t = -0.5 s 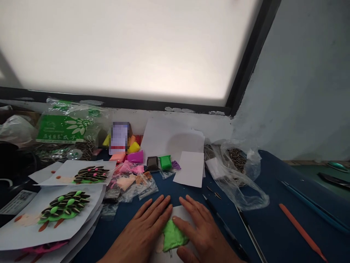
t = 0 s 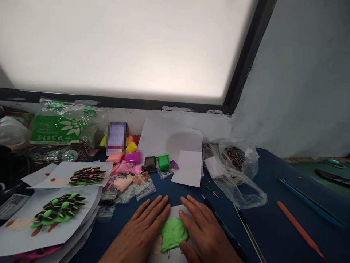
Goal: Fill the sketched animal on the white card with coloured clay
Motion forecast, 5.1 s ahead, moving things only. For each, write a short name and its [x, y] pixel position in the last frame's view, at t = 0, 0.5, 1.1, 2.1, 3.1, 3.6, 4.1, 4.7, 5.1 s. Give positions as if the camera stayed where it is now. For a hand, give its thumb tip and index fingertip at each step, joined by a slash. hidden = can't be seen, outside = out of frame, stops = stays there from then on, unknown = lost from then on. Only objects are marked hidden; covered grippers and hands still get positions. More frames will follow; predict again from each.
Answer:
white card with green clay animal: [173, 236] [171, 238] [175, 246] [171, 244] [171, 245] [172, 241] [169, 244] stops
left hand: [166, 247]/[175, 206] outside/[174, 204] [162, 253]/[170, 219] [157, 259]/[158, 220] [156, 259]/[162, 220] stops
right hand: [178, 241]/[177, 216] [177, 251]/[174, 224] [197, 226]/[185, 221] [193, 236]/[180, 238] outside/[179, 248] outside/[176, 245] outside/[167, 240] outside/[166, 249] outside/[167, 246]

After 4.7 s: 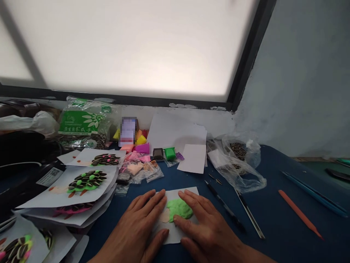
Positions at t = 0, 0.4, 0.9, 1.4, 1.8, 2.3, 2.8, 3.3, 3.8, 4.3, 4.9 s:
left hand: [166, 230]/[171, 199] [166, 230]/[171, 198] [166, 230]/[170, 198] [163, 232]/[170, 198] [163, 232]/[170, 199] [163, 233]/[170, 200] [164, 231]/[172, 198] [165, 231]/[173, 198] [164, 230]/[172, 197] [165, 229]/[171, 198] [151, 214]/[160, 210]
right hand: [182, 238]/[174, 220] [181, 237]/[175, 218] [179, 238]/[173, 208] [178, 234]/[178, 206] [181, 234]/[178, 207] [182, 232]/[179, 202] [196, 219]/[186, 198] [195, 218]/[187, 204] [206, 218]/[187, 211] [201, 220]/[187, 218] [202, 214]/[206, 233]

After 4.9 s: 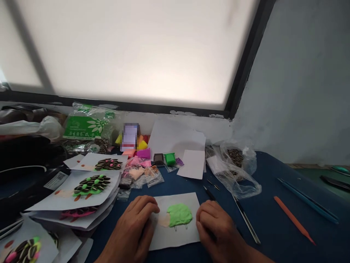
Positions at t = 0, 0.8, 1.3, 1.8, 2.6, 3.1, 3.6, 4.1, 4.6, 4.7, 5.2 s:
small clear bag of brown clay: [153, 175] [153, 175] [148, 179] [149, 194] [152, 197] [151, 199] [152, 205] [151, 202] [154, 206] [154, 206] [155, 209]
left hand: [151, 219]/[160, 215] [143, 216]/[155, 215] [142, 182]/[143, 174] [151, 191]/[152, 191] [150, 194]/[152, 195] [156, 197]/[157, 200] [157, 201]/[153, 207] [159, 203]/[160, 208] [157, 200]/[156, 209] [158, 203]/[156, 208] [157, 203]/[151, 208]
right hand: [200, 219]/[203, 237] [154, 184]/[155, 180] [158, 181]/[157, 189] [154, 201]/[160, 203] [157, 200]/[156, 203] [154, 202]/[156, 204] [152, 209]/[153, 209] [156, 204]/[154, 208] [162, 200]/[158, 208] [162, 200]/[158, 209] [153, 214]/[153, 216]

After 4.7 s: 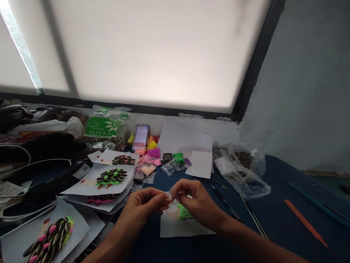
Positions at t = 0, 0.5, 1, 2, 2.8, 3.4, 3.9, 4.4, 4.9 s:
small clear bag of brown clay: [168, 197] [169, 199] [171, 198] [167, 198] [165, 196] [163, 196] [161, 198] [157, 193] [168, 181]
left hand: [172, 193]/[169, 200] [171, 193]/[165, 200] [174, 196]/[167, 198] [172, 193]/[167, 196] [173, 196]/[167, 196] [174, 194]/[168, 194] [175, 196]/[166, 195] [168, 187]/[159, 185] [169, 172]/[165, 176]
right hand: [175, 193]/[171, 200] [166, 205]/[166, 207] [167, 200]/[164, 200] [168, 202]/[163, 202] [168, 199]/[164, 202] [170, 199]/[164, 199] [170, 199]/[164, 203] [179, 182]/[174, 184] [179, 178]/[178, 180]

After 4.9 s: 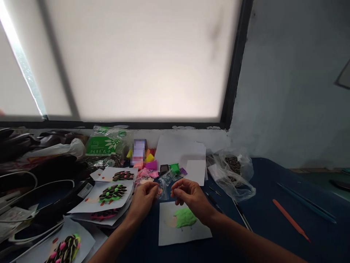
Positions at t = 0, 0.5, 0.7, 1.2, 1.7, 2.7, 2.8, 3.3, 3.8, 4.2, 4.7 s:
small clear bag of brown clay: [162, 191] [160, 181] stops
small piece of brown clay: [172, 192] [172, 190] [174, 192] hidden hidden hidden hidden [170, 197] [177, 211] [177, 212] [182, 207]
left hand: [163, 184]/[160, 187] [175, 181]/[176, 197] [177, 187]/[175, 196] [175, 188]/[178, 196] [167, 177]/[185, 197] [171, 184]/[188, 207] [171, 183]/[189, 204] [172, 198]/[174, 201] [179, 202]/[183, 220] [182, 208]/[182, 222] [182, 215]/[179, 230]
right hand: [171, 188]/[171, 189] [171, 188]/[178, 186] [170, 192]/[177, 187] [171, 192]/[172, 191] [171, 197]/[172, 189] [169, 205]/[166, 195] [169, 203]/[167, 193] [173, 197]/[170, 192] [178, 215]/[174, 215] [178, 216]/[174, 218] [185, 211]/[184, 214]

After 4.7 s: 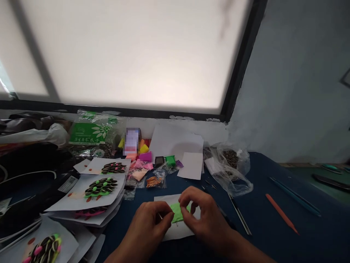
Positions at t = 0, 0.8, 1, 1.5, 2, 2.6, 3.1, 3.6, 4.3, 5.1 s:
small piece of brown clay: [180, 204] [186, 209] [187, 212] [188, 213] [187, 211] [185, 213] [184, 218] stops
left hand: [179, 213]/[176, 227] [171, 189]/[172, 198] [172, 188]/[173, 194] [172, 188]/[172, 194] [171, 188]/[170, 194] [168, 185]/[167, 190] stops
right hand: [182, 208]/[182, 212] [187, 210]/[185, 217] [189, 214]/[187, 220] [190, 216]/[188, 218] [190, 212]/[185, 217] [189, 214]/[185, 218] [188, 218]/[185, 224] stops

